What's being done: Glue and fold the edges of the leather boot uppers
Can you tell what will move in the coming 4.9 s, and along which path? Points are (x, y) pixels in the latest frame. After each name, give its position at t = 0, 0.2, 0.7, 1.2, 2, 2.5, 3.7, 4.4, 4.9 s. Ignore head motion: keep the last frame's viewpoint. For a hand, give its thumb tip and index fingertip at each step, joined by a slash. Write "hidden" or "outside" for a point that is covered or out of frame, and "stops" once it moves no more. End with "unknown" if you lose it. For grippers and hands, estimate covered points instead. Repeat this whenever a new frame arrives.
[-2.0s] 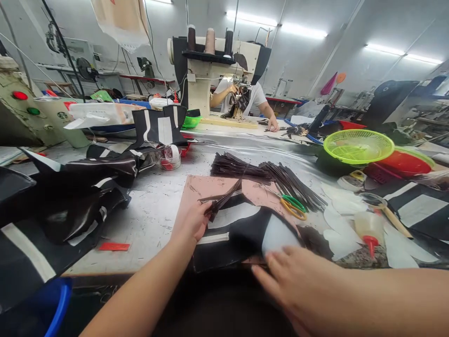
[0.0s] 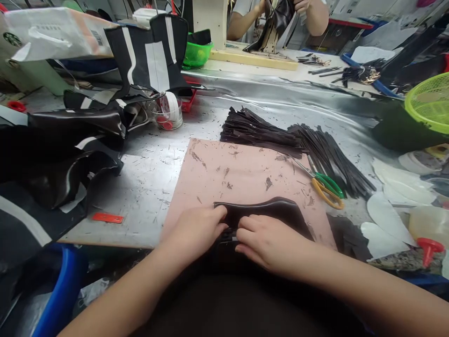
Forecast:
dark brown leather boot upper with buckle: (260, 225) (260, 225) (258, 226) (257, 226) (250, 233) (254, 235) (257, 233) (258, 228) (256, 229)
left hand: (222, 224)/(219, 226) (229, 229)/(226, 231) (234, 228)/(235, 231) (227, 234)/(227, 236) (215, 242)/(221, 248) (210, 254)/(214, 253) (219, 275)/(229, 251) (228, 258)/(237, 248) (233, 258)/(247, 247)
right hand: (238, 247)/(245, 248) (241, 248)/(246, 250) (245, 247)/(250, 255) (244, 246)/(249, 252) (248, 256)/(258, 262) (237, 243)/(244, 247) (242, 245)/(251, 238) (261, 241)/(272, 236) (264, 229)/(268, 233)

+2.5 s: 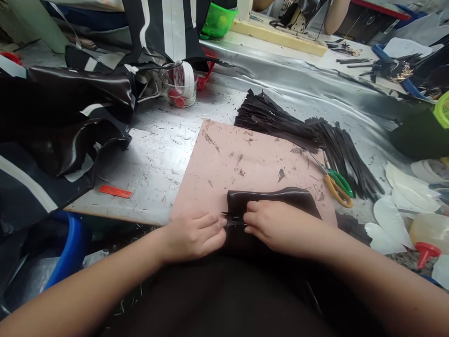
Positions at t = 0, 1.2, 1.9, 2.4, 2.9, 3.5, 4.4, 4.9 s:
dark brown leather boot upper with buckle: (265, 221) (268, 219) (268, 215) (266, 216) (270, 215) (273, 216) (282, 216) (282, 215)
left hand: (220, 235)/(223, 234) (227, 255)/(238, 234) (236, 240)/(245, 232) (241, 241)/(255, 232) (254, 242)/(267, 229) (265, 245)/(275, 227) (279, 247)/(295, 232) (282, 240)/(294, 230)
right hand: (246, 227)/(252, 232) (252, 229)/(260, 224) (271, 228)/(282, 224) (273, 217)/(277, 221) (291, 225)/(299, 223) (290, 217)/(295, 219) (320, 221)/(321, 226) (319, 216)/(323, 225)

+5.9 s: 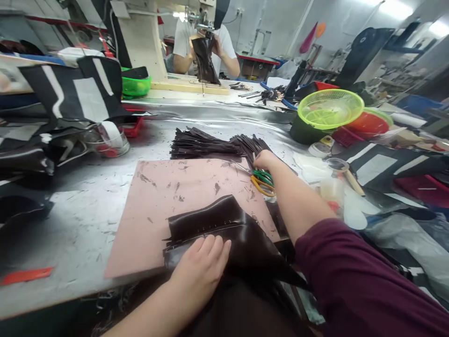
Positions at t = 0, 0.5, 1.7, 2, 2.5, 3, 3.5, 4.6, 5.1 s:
dark brown leather boot upper with buckle: (223, 234) (212, 235) (215, 230) (215, 230) (216, 229) (216, 229) (216, 229) hidden (185, 249)
thin white marking pen: hidden (272, 255) (222, 234) (221, 234) (228, 229) (228, 229) (227, 229) hidden (254, 217)
left hand: (220, 260)/(228, 243) (211, 276)/(216, 252) (205, 274)/(211, 250) stops

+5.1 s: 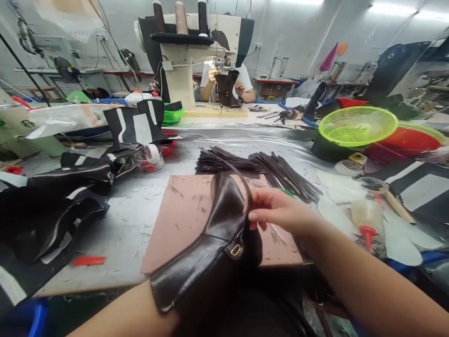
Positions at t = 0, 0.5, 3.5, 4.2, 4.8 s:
dark brown leather boot upper with buckle: (214, 245) (209, 252) (264, 110) stops
dark zipper: hidden hidden (222, 166) (210, 208) (235, 241)
right hand: (248, 216)/(248, 212) (230, 233)/(229, 234) (229, 171)/(230, 171) (225, 216)/(223, 221) (241, 260)/(229, 246)

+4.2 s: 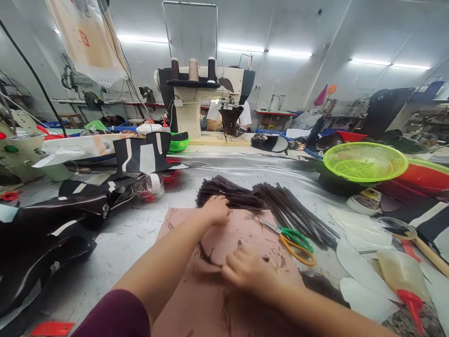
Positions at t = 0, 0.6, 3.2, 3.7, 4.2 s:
dark brown leather boot upper with buckle: hidden hidden outside (37, 234) (203, 221)
dark zipper: (214, 263) (245, 320) outside stops
left hand: (229, 216)/(228, 218) (206, 317)/(199, 329) outside unknown
right hand: (230, 267)/(228, 273) outside/(235, 315) unknown

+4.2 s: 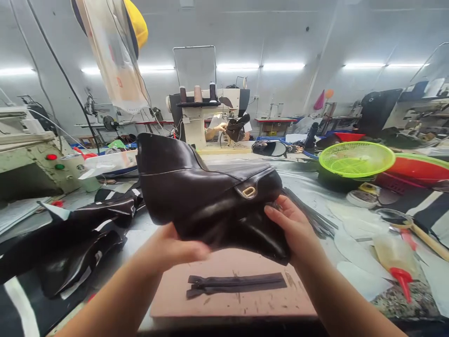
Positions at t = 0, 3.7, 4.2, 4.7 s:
dark brown leather boot upper with buckle: (214, 201) (228, 239) stops

